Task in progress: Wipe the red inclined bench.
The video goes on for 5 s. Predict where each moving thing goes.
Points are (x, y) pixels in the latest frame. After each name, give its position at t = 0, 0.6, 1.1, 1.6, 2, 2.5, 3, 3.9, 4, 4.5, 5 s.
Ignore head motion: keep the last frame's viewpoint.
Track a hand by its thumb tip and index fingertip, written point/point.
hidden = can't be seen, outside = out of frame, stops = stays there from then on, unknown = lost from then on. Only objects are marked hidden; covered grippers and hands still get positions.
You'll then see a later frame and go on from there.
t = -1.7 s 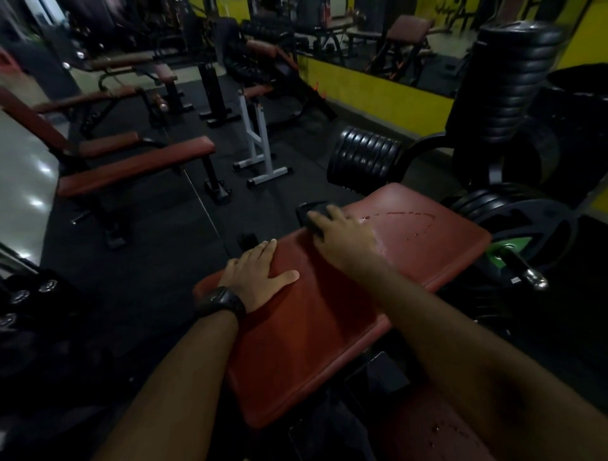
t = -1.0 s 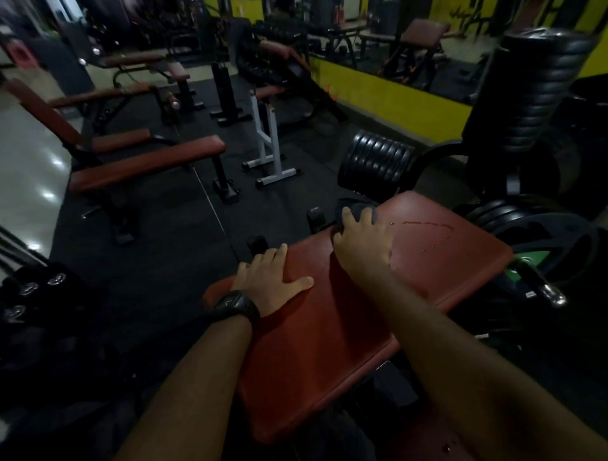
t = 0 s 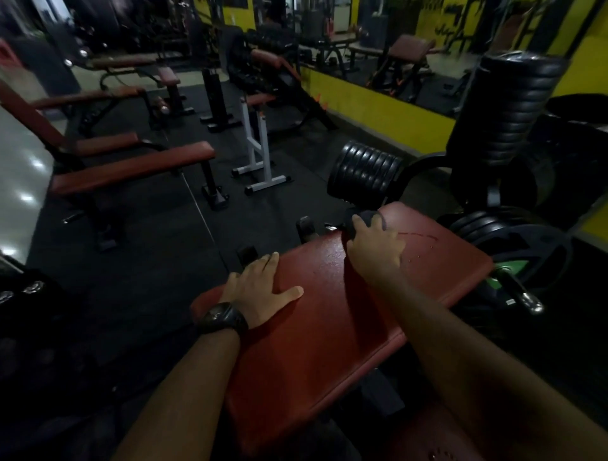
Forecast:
dark folded cloth: (366, 221) (358, 243) (365, 249) (382, 255) (416, 259) (430, 263) (437, 256) (384, 221) (389, 227) (393, 217) (394, 213)
left hand: (301, 286)/(275, 250) (318, 273)/(296, 239) (332, 262)/(316, 232) (339, 258)/(329, 228) (339, 264)/(330, 231) (341, 269)/(333, 234) (341, 266)/(335, 231) (342, 261)/(334, 227) stops
right hand: (356, 239)/(360, 214) (342, 263)/(350, 235) (346, 266)/(358, 241) (360, 271)/(376, 244) (391, 275)/(412, 249) (407, 283)/(425, 255) (412, 274)/(432, 249) (376, 241)/(385, 214) (378, 247)/(389, 220) (380, 235)/(390, 211) (384, 232)/(394, 210)

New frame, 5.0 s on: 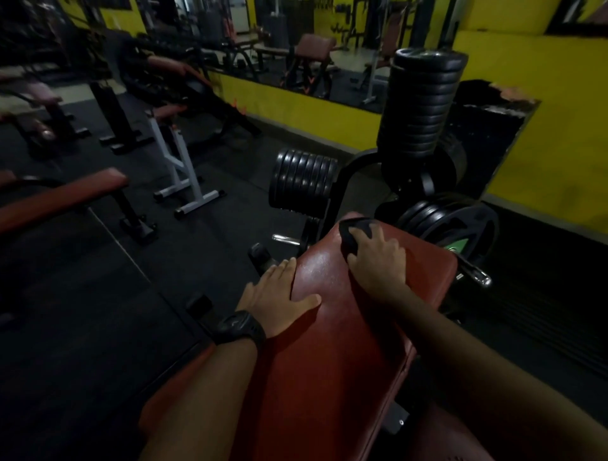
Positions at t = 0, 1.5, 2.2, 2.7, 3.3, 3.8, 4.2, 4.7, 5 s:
dark folded cloth: (357, 230) (384, 235) (357, 266) (341, 259) (299, 249) (314, 235) (314, 236) (313, 226) (358, 210)
left hand: (319, 295)/(293, 255) (318, 280)/(294, 253) (317, 285)/(295, 253) (322, 285)/(292, 252) (320, 286)/(296, 266) (322, 281)/(291, 249) (327, 268)/(301, 242) stops
right hand: (352, 252)/(356, 226) (370, 253)/(384, 227) (343, 293)/(351, 258) (329, 284)/(333, 251) (300, 266)/(292, 242) (319, 251)/(313, 225) (317, 248)/(312, 225) (317, 236)/(313, 216) (347, 227)/(354, 209)

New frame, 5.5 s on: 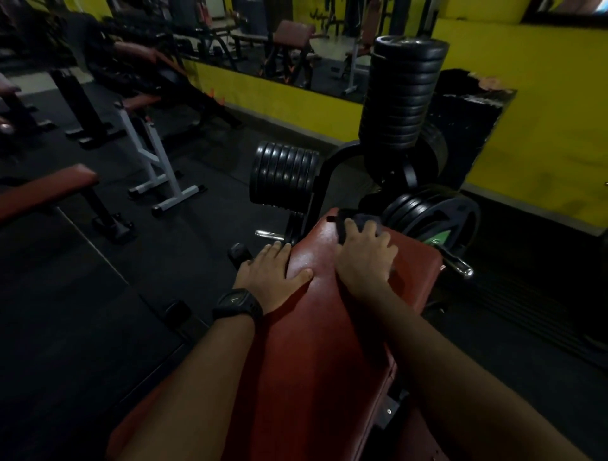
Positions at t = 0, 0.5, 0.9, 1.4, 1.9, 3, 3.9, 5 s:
dark folded cloth: (357, 221) (356, 244) (379, 241) (385, 236) (375, 229) (333, 212) (364, 235) (367, 248)
left hand: (310, 267)/(287, 240) (308, 264)/(296, 241) (332, 269)/(304, 239) (338, 267)/(308, 233) (338, 263)/(311, 229) (341, 260)/(313, 226) (336, 262)/(313, 230) (352, 283)/(327, 243)
right hand: (341, 242)/(354, 217) (342, 268)/(349, 238) (372, 262)/(374, 235) (373, 256)/(380, 227) (363, 250)/(369, 222) (326, 229)/(325, 207) (350, 257)/(356, 230) (358, 271)/(360, 242)

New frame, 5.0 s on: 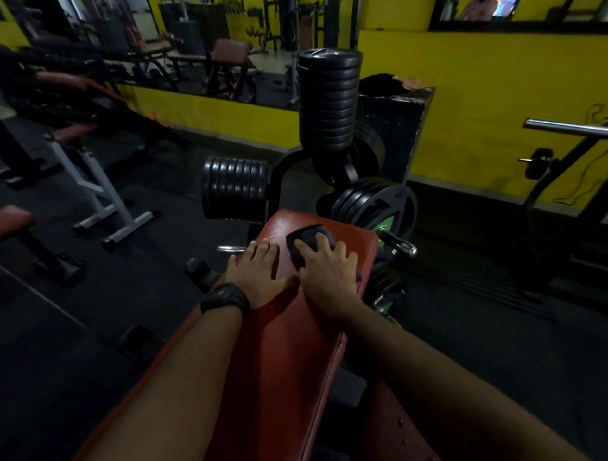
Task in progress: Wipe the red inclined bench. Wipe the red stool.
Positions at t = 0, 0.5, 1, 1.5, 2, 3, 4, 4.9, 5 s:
dark folded cloth: (308, 239) (309, 227) (324, 218) (334, 228) (282, 220) (427, 324) (384, 423) (421, 412) (399, 417)
left hand: (298, 271)/(274, 241) (301, 265)/(278, 234) (302, 259)/(282, 227) (303, 257)/(281, 226) (289, 258)/(270, 231) (382, 351)/(364, 294) outside/(364, 416) outside/(356, 406) outside/(357, 409)
right hand: (303, 260)/(301, 234) (304, 250)/(302, 223) (318, 239)/(316, 215) (320, 247)/(326, 225) (279, 240)/(274, 216) (408, 347)/(419, 313) outside/(374, 421) (401, 441)/(412, 407) (378, 457)/(392, 420)

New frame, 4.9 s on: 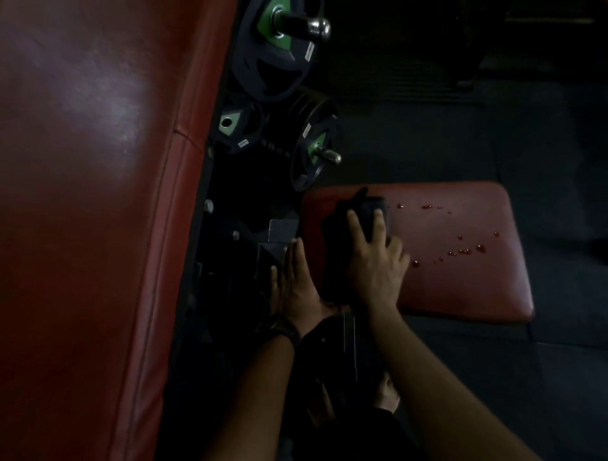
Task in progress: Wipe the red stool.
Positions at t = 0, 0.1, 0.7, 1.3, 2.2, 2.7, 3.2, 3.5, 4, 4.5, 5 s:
dark folded cloth: (366, 214) (343, 230) (320, 209) (311, 190) (349, 232) (344, 216) (343, 210) (378, 197) (379, 189) (392, 200) (412, 211)
left hand: (351, 304)/(294, 240) (344, 298)/(297, 242) (350, 301)/(303, 245) (355, 304)/(296, 241) (308, 248)/(296, 226) (305, 232)/(295, 212) (316, 233)/(302, 205) (315, 227)/(305, 201) stops
right hand: (349, 252)/(355, 214) (329, 275)/(336, 235) (306, 248)/(303, 209) (302, 218)/(291, 186) (329, 270)/(335, 229) (323, 257)/(326, 217) (329, 241)/(330, 209) (359, 229)/(368, 192) (357, 213)/(369, 180) (371, 234)/(383, 195) (384, 243)/(402, 205)

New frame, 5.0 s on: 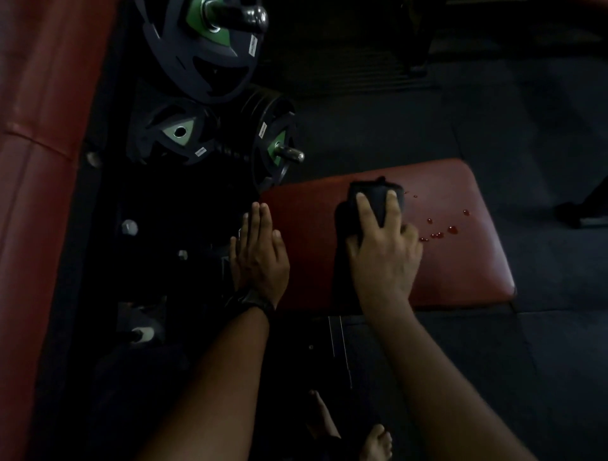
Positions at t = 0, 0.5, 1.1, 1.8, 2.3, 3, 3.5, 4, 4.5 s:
dark folded cloth: (376, 201) (379, 201) (370, 215) (308, 212) (313, 205) (309, 198) (306, 225) (312, 232) (320, 210)
right hand: (352, 239)/(365, 196) (351, 239)/(367, 196) (332, 259)/(355, 212) (283, 248)/(292, 215) (293, 245)/(300, 211) (307, 235)/(297, 200) (284, 276)/(291, 229) (281, 278)/(292, 236) (299, 248)/(304, 213)

